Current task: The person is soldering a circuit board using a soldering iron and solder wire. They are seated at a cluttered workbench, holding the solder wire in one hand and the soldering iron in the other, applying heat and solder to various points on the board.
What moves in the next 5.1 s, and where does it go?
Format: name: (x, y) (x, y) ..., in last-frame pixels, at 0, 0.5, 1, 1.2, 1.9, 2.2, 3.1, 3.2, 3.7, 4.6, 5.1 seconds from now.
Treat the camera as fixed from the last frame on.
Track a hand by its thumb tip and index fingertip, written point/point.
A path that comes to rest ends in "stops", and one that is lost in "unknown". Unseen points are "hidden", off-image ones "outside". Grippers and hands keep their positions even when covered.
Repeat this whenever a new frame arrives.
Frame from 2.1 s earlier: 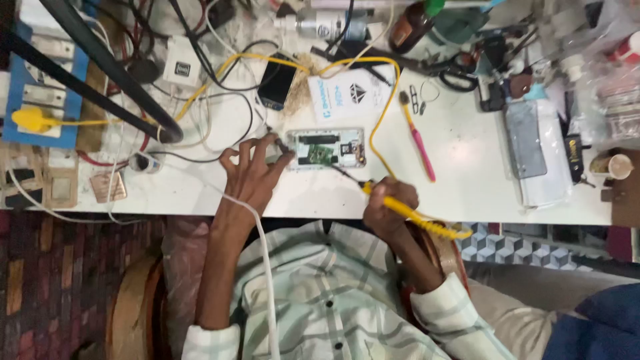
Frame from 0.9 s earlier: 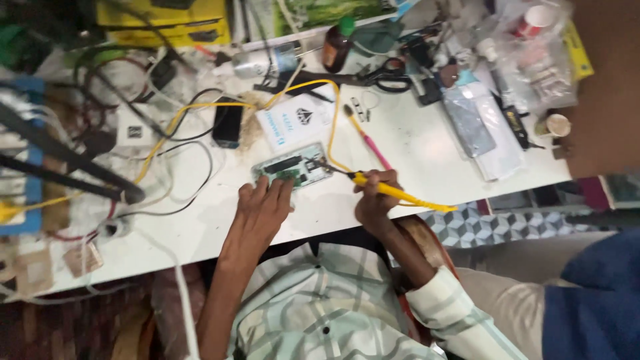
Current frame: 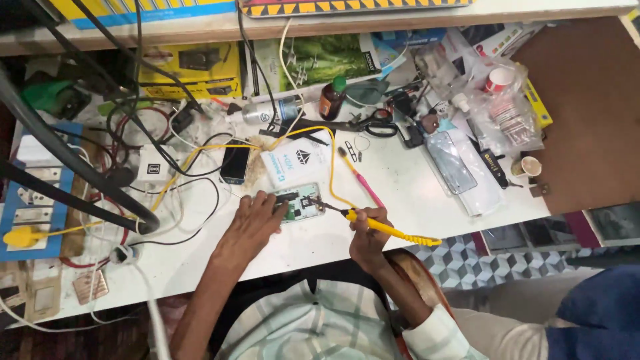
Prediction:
yellow soldering iron: (374, 225) (374, 231) (370, 231) (361, 231) (361, 230) (357, 231) (361, 235) (381, 253) (379, 259) (518, 192) (484, 278)
small purple screwdriver with white cap: hidden hidden (226, 206) (234, 203) (248, 215) (248, 221) (252, 219) (249, 220) (248, 220) (245, 219) (243, 219)
green circuit board: (290, 210) (290, 215) (277, 215) stops
opened white phone chassis: (292, 204) (294, 208) (283, 211) (279, 205) stops
left hand: (279, 228)/(284, 203) (287, 226)/(281, 207) (232, 205)/(238, 201) (232, 204)/(244, 203) (251, 213)/(260, 210) (250, 218)/(257, 214) (255, 218)/(263, 213) (252, 217)/(260, 211) (249, 216)/(257, 204) (248, 215)/(255, 200) (248, 216)/(254, 199)
right hand: (361, 217)/(362, 220) (362, 224)/(364, 219) (359, 218)/(359, 220) (348, 224)/(350, 228) (348, 219)/(348, 224) (344, 220)/(345, 226) (351, 224)/(351, 229) (372, 237)/(370, 239) (379, 244)/(374, 246) (552, 168)/(516, 198) (483, 268)/(494, 267)

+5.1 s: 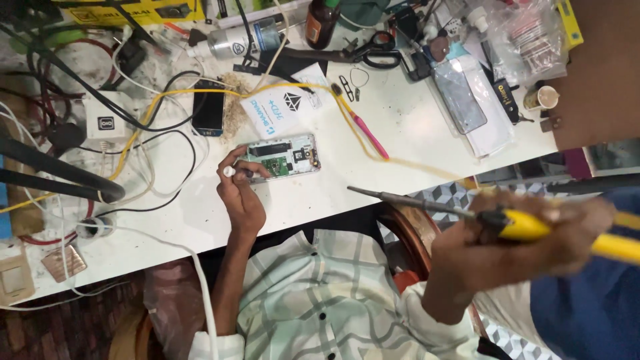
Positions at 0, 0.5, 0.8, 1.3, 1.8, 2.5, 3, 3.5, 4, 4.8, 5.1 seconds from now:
yellow soldering iron: (530, 226) (487, 241) (561, 266) (456, 222) (373, 188) (364, 189) (358, 180) (406, 193) (396, 162) (382, 159) (376, 163)
small purple screwdriver with white cap: (235, 172) (238, 171) (230, 178) (232, 166) (226, 173) (232, 117) (218, 174) (231, 177) hidden hidden hidden
left hand: (241, 169)/(244, 148) (242, 168)/(250, 155) (229, 177)/(236, 168) (230, 165)/(238, 163) (230, 170)/(238, 167) (231, 125)/(247, 114) (216, 171)/(229, 168) (237, 174)/(245, 172) (343, 277)/(357, 269) (359, 348)/(370, 338) (339, 298)/(347, 289)
right hand: (531, 216)/(543, 213) (470, 218)/(452, 215) (516, 258)/(594, 292) (435, 205)/(469, 220) (359, 178)/(362, 180) (341, 176)/(347, 184) (338, 167)/(343, 174) (393, 175)/(395, 176) (378, 145)/(382, 148) (362, 143)/(366, 152) (359, 149)/(361, 155)

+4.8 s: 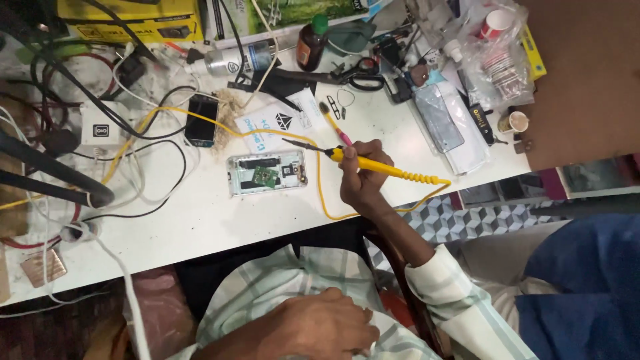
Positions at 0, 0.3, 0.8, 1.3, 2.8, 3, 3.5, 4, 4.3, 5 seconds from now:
yellow soldering iron: (366, 164) (361, 168) (356, 166) (355, 172) (356, 182) (355, 184) (354, 176) (344, 181) (348, 179) (351, 178)
small purple screwdriver with white cap: hidden hidden (233, 195) (196, 181) (222, 175) (226, 177) (209, 183) (221, 181) (228, 186) (226, 188)
left hand: (346, 351)/(356, 340) (325, 303)/(333, 294) (195, 189)/(211, 181) (190, 175)/(197, 173) (224, 171)/(232, 172) (229, 171)/(239, 173) (227, 180)/(219, 180) (221, 176)/(231, 178) (229, 181)/(237, 182) (231, 181)/(239, 180)
right hand: (347, 148)/(351, 157) (344, 155)/(347, 161) (350, 159)/(345, 160) (346, 161)/(343, 166) (350, 170)/(348, 175) (350, 171)/(347, 177) (345, 170)/(345, 170) (336, 174)/(336, 175) (340, 168)/(341, 174) (345, 167)/(342, 173)

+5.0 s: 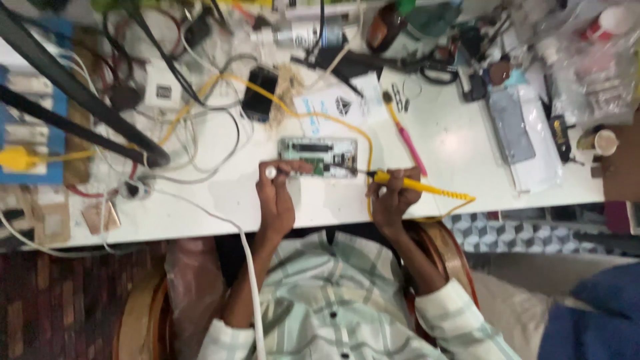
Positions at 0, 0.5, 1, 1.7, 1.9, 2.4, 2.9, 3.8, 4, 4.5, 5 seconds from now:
yellow soldering iron: (402, 182) (400, 183) (383, 179) (389, 186) (403, 193) (397, 193) (395, 188) (395, 191) (392, 195) stops
small purple screwdriver with white cap: (276, 172) (275, 175) (276, 178) (277, 180) (276, 182) (270, 179) (269, 177) (266, 178) stops
left hand: (281, 166)/(289, 166) (281, 171)/(290, 166) (278, 174)/(290, 170) (282, 181)/(296, 172) (281, 183)/(293, 174) (275, 174)/(288, 168) (274, 174)/(287, 170) (272, 176)/(284, 173) stops
right hand: (399, 170)/(393, 174) (393, 170)/(392, 178) (352, 158)/(363, 175) (373, 169)/(377, 179) (394, 178)/(395, 182) (387, 182)/(387, 185) (386, 179)/(386, 184) (386, 181)/(385, 185) (381, 181)/(379, 184) (370, 178)/(370, 183) (370, 179)/(370, 184)

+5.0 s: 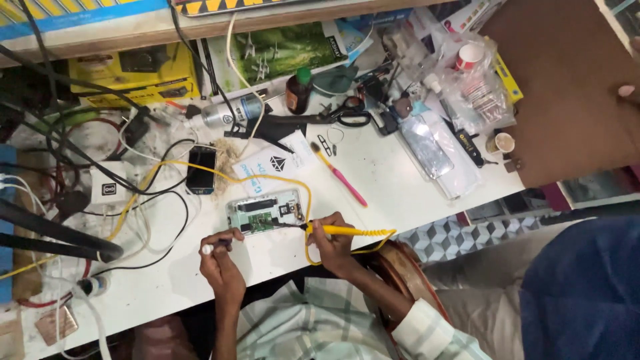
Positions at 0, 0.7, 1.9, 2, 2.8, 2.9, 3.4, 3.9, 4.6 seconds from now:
yellow soldering iron: (335, 230) (329, 229) (333, 231) (336, 229) (338, 232) (338, 235) (336, 235) (338, 238) (321, 237)
small purple screwdriver with white cap: (215, 247) (214, 246) (292, 303) (302, 309) (219, 249) (218, 250) (224, 251) (216, 249) (227, 253)
left hand: (217, 238)/(228, 233) (218, 240)/(226, 236) (315, 323)/(320, 313) (297, 317)/(300, 306) (220, 243)/(228, 238) (221, 243)/(228, 238) (229, 242)/(235, 237) (221, 241)/(231, 237) (231, 246)/(237, 243)
right hand: (315, 219)/(317, 223) (313, 218)/(316, 225) (320, 220)/(321, 227) (322, 219)/(323, 226) (326, 225)/(324, 227) (327, 225)/(325, 228) (325, 227)/(324, 230) (325, 229)/(325, 232) (299, 229)/(306, 232)

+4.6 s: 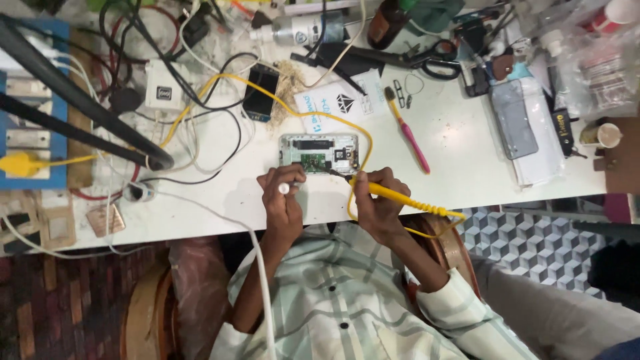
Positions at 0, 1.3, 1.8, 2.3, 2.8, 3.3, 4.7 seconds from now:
yellow soldering iron: (385, 192) (406, 172) (403, 170) (401, 168) (402, 172) (399, 180) (398, 192)
small purple screwdriver with white cap: (288, 187) (274, 188) (275, 189) (275, 189) (274, 187) (275, 190) (281, 189)
left hand: (293, 181)/(299, 179) (280, 183)/(291, 180) (279, 182)/(290, 178) (280, 183)/(290, 179) (278, 183)/(289, 179) (278, 183)/(290, 179) (286, 182)/(293, 179)
right hand: (363, 178)/(370, 183) (402, 161)/(395, 165) (398, 157)/(392, 164) (397, 156)/(392, 164) (396, 159)/(394, 167) (386, 162)/(388, 177) (389, 182)/(388, 182)

